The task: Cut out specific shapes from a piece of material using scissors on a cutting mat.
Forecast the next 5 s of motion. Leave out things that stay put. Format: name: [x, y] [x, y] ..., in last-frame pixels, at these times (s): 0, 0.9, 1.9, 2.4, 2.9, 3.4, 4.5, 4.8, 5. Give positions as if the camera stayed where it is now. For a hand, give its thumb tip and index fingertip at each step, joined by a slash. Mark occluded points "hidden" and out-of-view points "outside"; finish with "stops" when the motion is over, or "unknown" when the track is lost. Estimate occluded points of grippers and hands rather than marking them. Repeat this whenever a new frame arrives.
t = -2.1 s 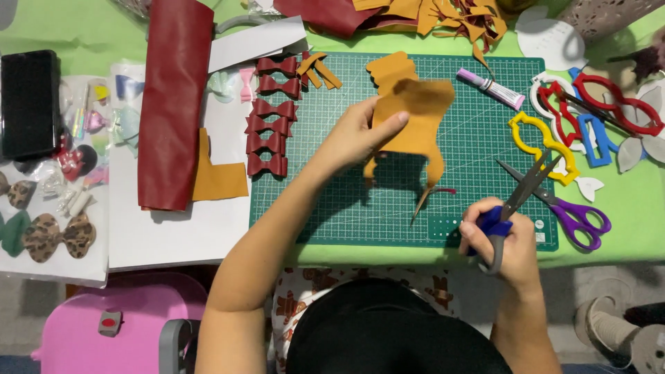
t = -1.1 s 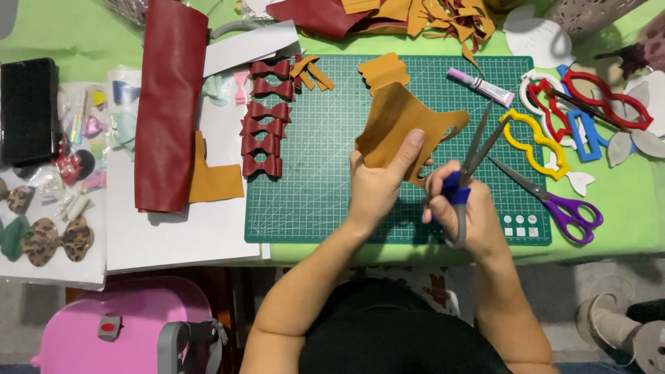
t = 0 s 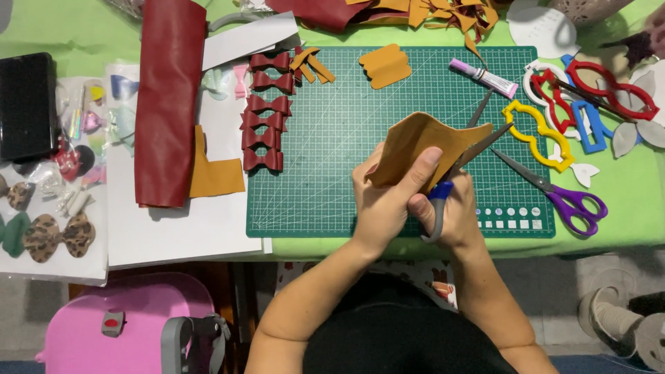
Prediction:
mustard-yellow leather sheet with red backing: [426, 149] [428, 148] [419, 139] [414, 137] [414, 124] [422, 130] [422, 110] [420, 103] [419, 102]
scissors with blue and gray handles: [449, 177] [455, 175] [457, 170] [457, 172] [455, 175] [460, 168] stops
left hand: [440, 155]/[431, 147] [451, 157]/[439, 148] [448, 153]/[437, 145] [440, 149]/[433, 149] [437, 141]/[429, 153] [439, 141]/[428, 176] [448, 147]/[439, 153] stops
right hand: [407, 197]/[414, 190] [411, 192]/[418, 198] [412, 195]/[423, 200] [415, 197]/[426, 207] [413, 209]/[430, 215] [420, 203]/[425, 203] [427, 208]/[431, 204] [427, 215]/[427, 191] [430, 208]/[431, 194]

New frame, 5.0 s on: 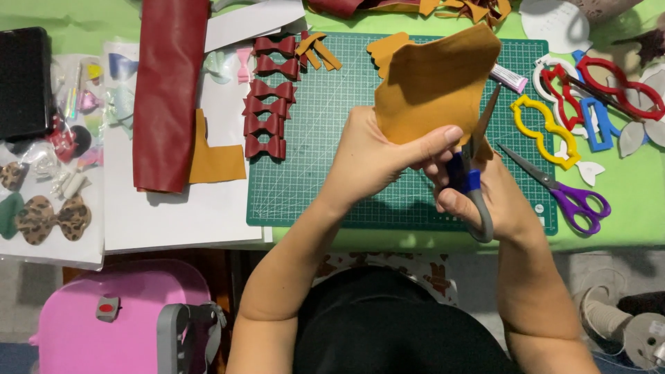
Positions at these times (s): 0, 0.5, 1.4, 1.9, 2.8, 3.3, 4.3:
mustard-yellow leather sheet with red backing: [433, 91] [438, 90] [454, 98] [453, 113] [429, 128] stops
scissors with blue and gray handles: [469, 164] [473, 168] [491, 180] [493, 185] [460, 165] [458, 163] [463, 177]
left hand: [462, 138]/[452, 144] [453, 140]/[449, 143] [456, 158]/[450, 154] [457, 157]/[448, 155] [443, 140]/[434, 138] [449, 139]/[437, 129] [428, 114]/[420, 146]
right hand: [437, 202]/[438, 188] [445, 203]/[456, 199] [468, 223]/[498, 215] [473, 231]/[504, 224] [406, 205]/[408, 202] [408, 205]/[407, 170] [419, 207]/[433, 211]

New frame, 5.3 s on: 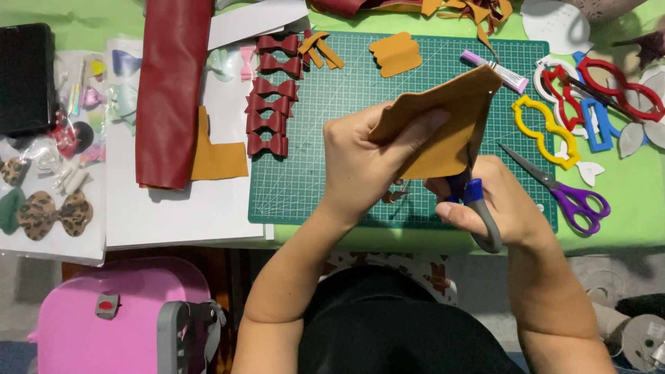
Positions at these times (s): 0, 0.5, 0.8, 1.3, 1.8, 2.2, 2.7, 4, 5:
mustard-yellow leather sheet with red backing: [441, 127] [443, 124] [443, 125] [444, 129] [441, 131] [431, 132] [429, 135] [431, 134] [429, 140]
scissors with blue and gray handles: [469, 172] [471, 178] [474, 182] [478, 184] [465, 177] [451, 172] [450, 172] [456, 171] [469, 178]
left hand: [436, 115]/[426, 132] [431, 109]/[403, 148] [436, 108]/[395, 154] [439, 113]/[395, 152] [437, 135]/[437, 129] [430, 134]/[428, 138] [423, 136]/[422, 137] [429, 126]/[411, 154] [432, 126]/[402, 159]
right hand: [434, 209]/[443, 206] [443, 213]/[460, 212] [450, 217]/[467, 215] [462, 220]/[475, 215] [435, 214]/[440, 209] [405, 204]/[394, 187] [407, 202]/[396, 187] [423, 208]/[420, 209] [446, 214]/[461, 211]

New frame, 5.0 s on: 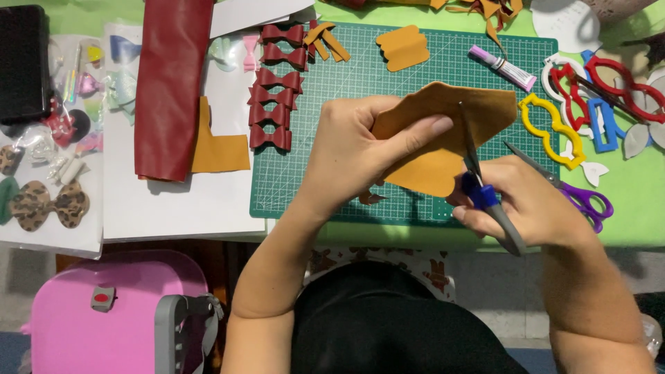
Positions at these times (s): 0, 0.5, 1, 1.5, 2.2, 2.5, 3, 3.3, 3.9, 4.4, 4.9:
mustard-yellow leather sheet with red backing: [441, 137] [441, 143] [443, 142] [458, 152] [465, 158] [462, 158] [453, 146] [452, 148] [444, 150] stops
scissors with blue and gray handles: [476, 177] [481, 181] [480, 182] [469, 166] [467, 167] [467, 167] [467, 159] [468, 157] [473, 158] [475, 165] [477, 169]
left hand: [444, 123]/[412, 156] [446, 135]/[407, 161] [448, 133]/[433, 144] [456, 141]/[456, 136] [467, 140]/[436, 159] [462, 139]/[442, 154] [451, 125]/[450, 127] [456, 129]/[451, 136] [454, 130]/[445, 136] [462, 132]/[444, 149] [464, 135]/[460, 136]
right hand: [451, 212]/[466, 210] [462, 216]/[478, 212] [459, 216]/[470, 212] [423, 203]/[420, 173] [427, 212]/[427, 182] [421, 199]/[422, 163] [425, 202]/[427, 162] [425, 200]/[427, 166] [435, 205]/[434, 193] [439, 200]/[448, 197] [447, 206]/[461, 207]

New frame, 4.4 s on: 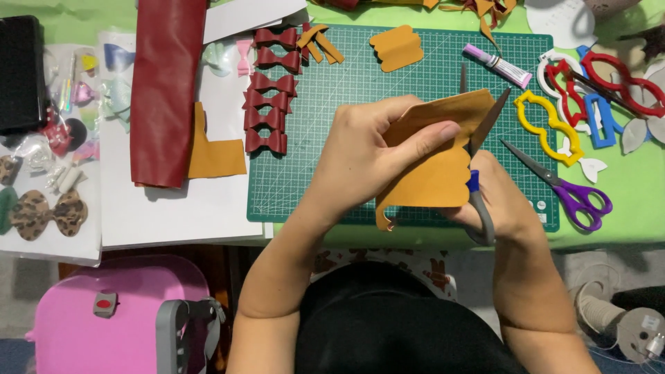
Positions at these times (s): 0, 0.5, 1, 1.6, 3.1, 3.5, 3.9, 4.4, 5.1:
mustard-yellow leather sheet with red backing: [434, 152] [432, 152] [437, 137] [429, 129] [433, 140] [436, 145] [438, 140] [416, 118] [418, 121]
scissors with blue and gray handles: [469, 162] [471, 166] [479, 164] [456, 160] [481, 174] [488, 184] [493, 181] [453, 177] [449, 170]
left hand: [451, 130]/[435, 147] [454, 133]/[451, 134] [452, 117]/[438, 92] [433, 122]/[423, 122] [449, 148]/[429, 77] [454, 156]/[439, 81] [450, 151]/[430, 85] [429, 134]/[427, 135] [436, 136]/[399, 166]
right hand: [433, 198]/[443, 194] [442, 203]/[456, 204] [447, 200]/[464, 210] [418, 190]/[427, 200] [463, 216]/[478, 213] [469, 221]/[491, 219] [470, 218]/[493, 220] [421, 198]/[438, 211] [415, 197]/[432, 202]

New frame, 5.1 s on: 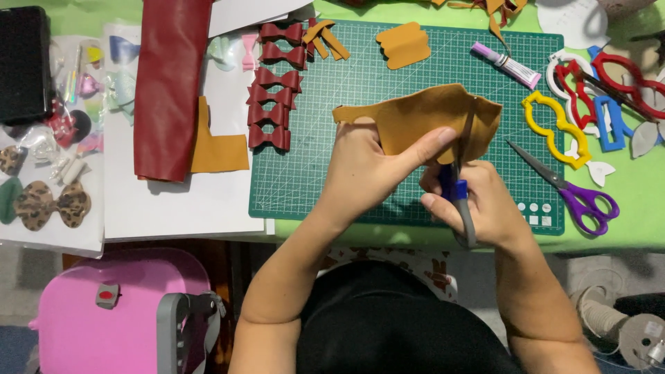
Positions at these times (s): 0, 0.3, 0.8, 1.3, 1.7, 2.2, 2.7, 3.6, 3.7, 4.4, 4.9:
mustard-yellow leather sheet with red backing: [428, 121] [427, 120] [429, 118] [432, 122] [433, 121] [432, 121] [432, 128] [432, 134] [430, 134] [434, 143] [434, 144]
scissors with blue and gray handles: [457, 170] [459, 171] [460, 175] [461, 173] [463, 174] [462, 175] [462, 170] [463, 165] [463, 164] [468, 162] [470, 162]
left hand: [446, 136]/[407, 166] [445, 134]/[415, 163] [448, 132]/[420, 161] [452, 137]/[422, 165] [450, 137]/[430, 158] [449, 126]/[406, 166] [447, 131]/[400, 173] [450, 127]/[435, 147] [451, 129]/[437, 141] [456, 137]/[413, 172] [458, 138]/[402, 175]
right hand: [422, 197]/[439, 203] [423, 194]/[438, 209] [426, 207]/[438, 203] [424, 200]/[439, 208] [426, 199]/[439, 218] [424, 198]/[440, 219] [423, 196]/[438, 214] [423, 193]/[430, 204] [423, 192]/[430, 203] [428, 191]/[435, 205] [429, 190]/[436, 208]

